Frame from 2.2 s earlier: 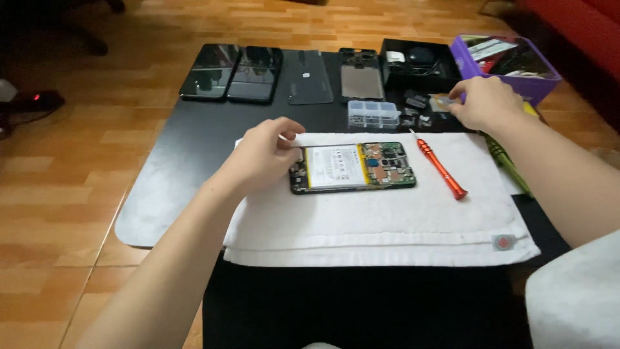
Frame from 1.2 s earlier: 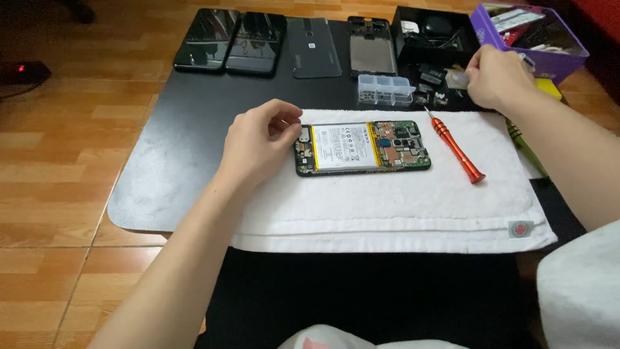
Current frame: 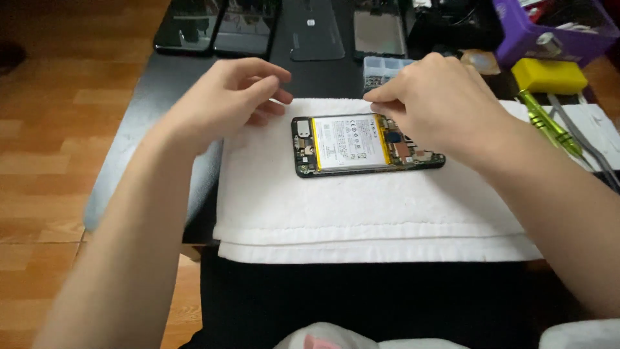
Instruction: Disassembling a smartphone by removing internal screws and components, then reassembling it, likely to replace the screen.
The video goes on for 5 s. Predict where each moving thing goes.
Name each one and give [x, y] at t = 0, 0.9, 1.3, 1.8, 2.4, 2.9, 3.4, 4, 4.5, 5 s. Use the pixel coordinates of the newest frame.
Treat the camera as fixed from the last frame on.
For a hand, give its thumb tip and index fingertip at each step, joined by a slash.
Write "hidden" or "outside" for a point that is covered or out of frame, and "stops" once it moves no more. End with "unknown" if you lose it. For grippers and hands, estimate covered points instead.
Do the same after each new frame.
thin black antenna cable: hidden [340, 116] [343, 113] [346, 114] [352, 113] [363, 114] hidden hidden hidden hidden
left hand: [269, 80]/[291, 81] [310, 128]/[301, 124] [304, 119]/[319, 123] [304, 118]/[323, 119] [304, 116]/[320, 124] [314, 114]/[321, 125] [362, 111]/[390, 114] [367, 115]/[388, 109] [362, 113]/[383, 107] [361, 114]/[385, 108]
right hand: [383, 101]/[371, 107] [355, 112]/[359, 117] [356, 113]/[355, 108] [366, 112]/[368, 114] [383, 113]/[377, 111] [427, 93]/[409, 92] [433, 137]/[420, 134] [434, 141]/[420, 129] [431, 144]/[414, 139] [433, 141]/[415, 132]

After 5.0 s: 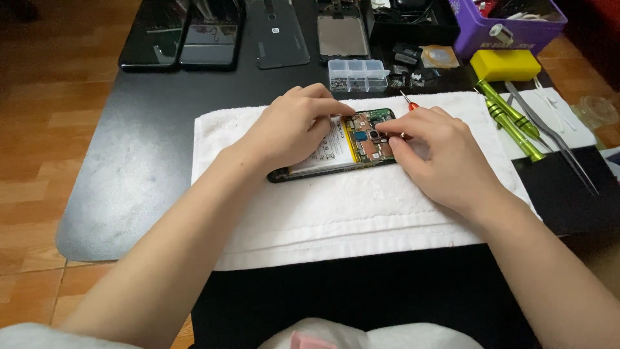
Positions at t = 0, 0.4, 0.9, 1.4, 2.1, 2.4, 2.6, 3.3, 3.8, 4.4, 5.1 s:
right hand: [395, 138]/[377, 132] [391, 145]/[375, 137] [389, 146]/[375, 132] [389, 147]/[374, 134] [376, 133]/[372, 132] [366, 136]/[367, 138] [372, 134]/[366, 126] [391, 146]/[369, 102] [397, 143]/[400, 92] [378, 148]/[364, 126] [377, 147]/[365, 127]

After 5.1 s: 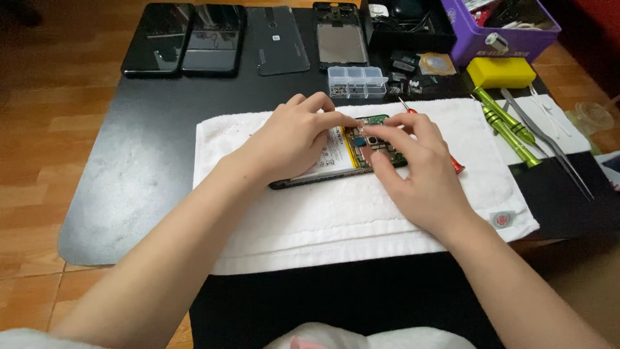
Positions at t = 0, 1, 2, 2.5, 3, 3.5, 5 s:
left hand: [318, 128]/[355, 125] [324, 130]/[346, 121] [325, 129]/[344, 121] [323, 129]/[345, 117] [324, 128]/[343, 114] [324, 128]/[342, 117] [239, 138]/[242, 132]
right hand: [376, 154]/[364, 134] [363, 141]/[363, 131] [357, 140]/[360, 136] [359, 145]/[358, 135] [366, 129]/[357, 126] [374, 117]/[365, 118] [363, 135]/[372, 137]

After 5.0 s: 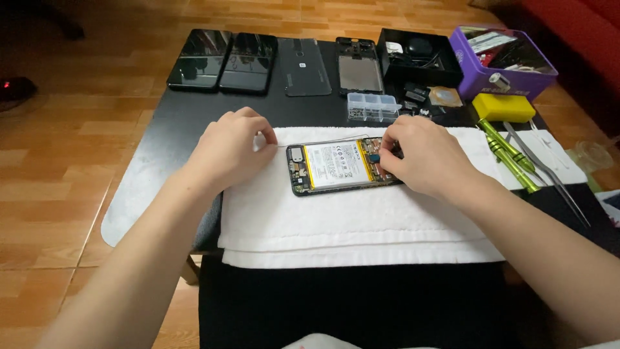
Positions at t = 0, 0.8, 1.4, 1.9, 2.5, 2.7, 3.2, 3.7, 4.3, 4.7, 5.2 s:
thin black antenna cable: [329, 142] [338, 144] [382, 150] [368, 126] [345, 174] [347, 179] [346, 176] [348, 177] [349, 180] [353, 196] hidden
left hand: [267, 150]/[270, 144] [302, 148]/[299, 149] [358, 90]/[356, 90] [356, 173]/[367, 161] [318, 176]/[323, 171] [313, 178]/[323, 169] [291, 168]/[305, 147] [276, 158]/[284, 141] [296, 155]/[296, 138] [306, 163]/[304, 149] [299, 165]/[299, 152]
right hand: [380, 154]/[387, 157] [412, 163]/[418, 167] [355, 99]/[349, 108] [393, 56]/[384, 67] [395, 159]/[393, 159] [391, 170]/[388, 168] [400, 178]/[396, 168] [402, 174]/[398, 171] [397, 179]/[394, 177] [394, 184]/[387, 176] [320, 208]/[322, 204]

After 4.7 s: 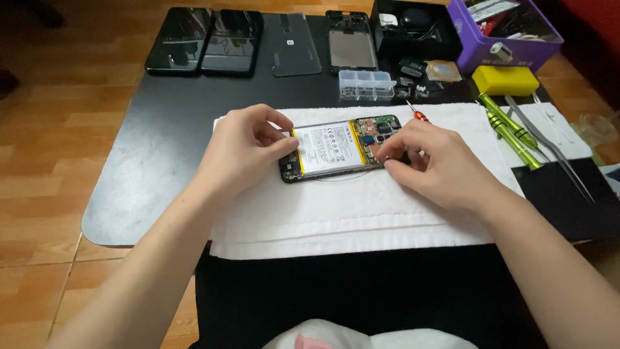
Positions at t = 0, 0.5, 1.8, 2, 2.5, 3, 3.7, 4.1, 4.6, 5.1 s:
thin black antenna cable: [346, 179] hidden hidden hidden hidden hidden [379, 172] [375, 176] [370, 174] [368, 172]
left hand: [294, 146]/[292, 131] [287, 148]/[286, 135] [258, 156]/[266, 137] [256, 154]/[266, 134] [255, 145]/[275, 107] [256, 164]/[275, 158] [255, 183]/[292, 156] [249, 181]/[293, 154] [240, 165]/[268, 149] [241, 166]/[271, 147]
right hand: [388, 165]/[381, 157] [310, 193]/[313, 189] [309, 183]/[286, 168] [309, 183]/[286, 173] [301, 184]/[287, 172] [299, 184]/[284, 164] [299, 184]/[286, 165] [289, 184]/[286, 167] [290, 184]/[279, 156] [290, 184]/[280, 155]

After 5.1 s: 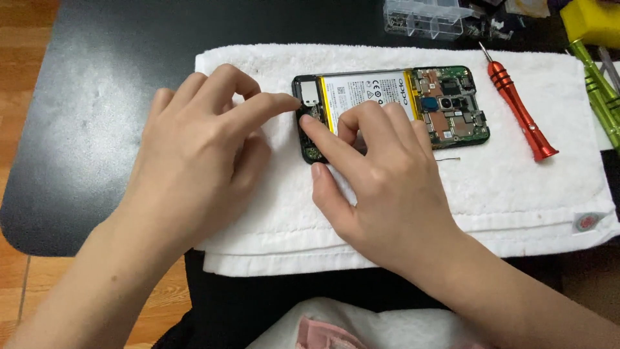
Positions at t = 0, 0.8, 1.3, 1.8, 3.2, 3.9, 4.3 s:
opened smartphone with exposed battery: [389, 101] [389, 101] [389, 101] [389, 101] [389, 101] [395, 110] [377, 111]
thin black antenna cable: [446, 159] [452, 162] [457, 194] [297, 147] [316, 168] [333, 108] [344, 72]
left hand: [244, 133]/[290, 105] [261, 126]/[294, 112] [257, 131]/[304, 97] [252, 127]/[306, 102] [245, 114]/[302, 121] [331, 169]/[328, 14] [327, 167]/[325, 18]
right hand: [318, 165]/[305, 120] [325, 164]/[308, 126] [323, 161]/[306, 142] [327, 158]/[329, 165] [325, 176]/[337, 171] [414, 89]/[409, 91] [383, 84]/[366, 66]

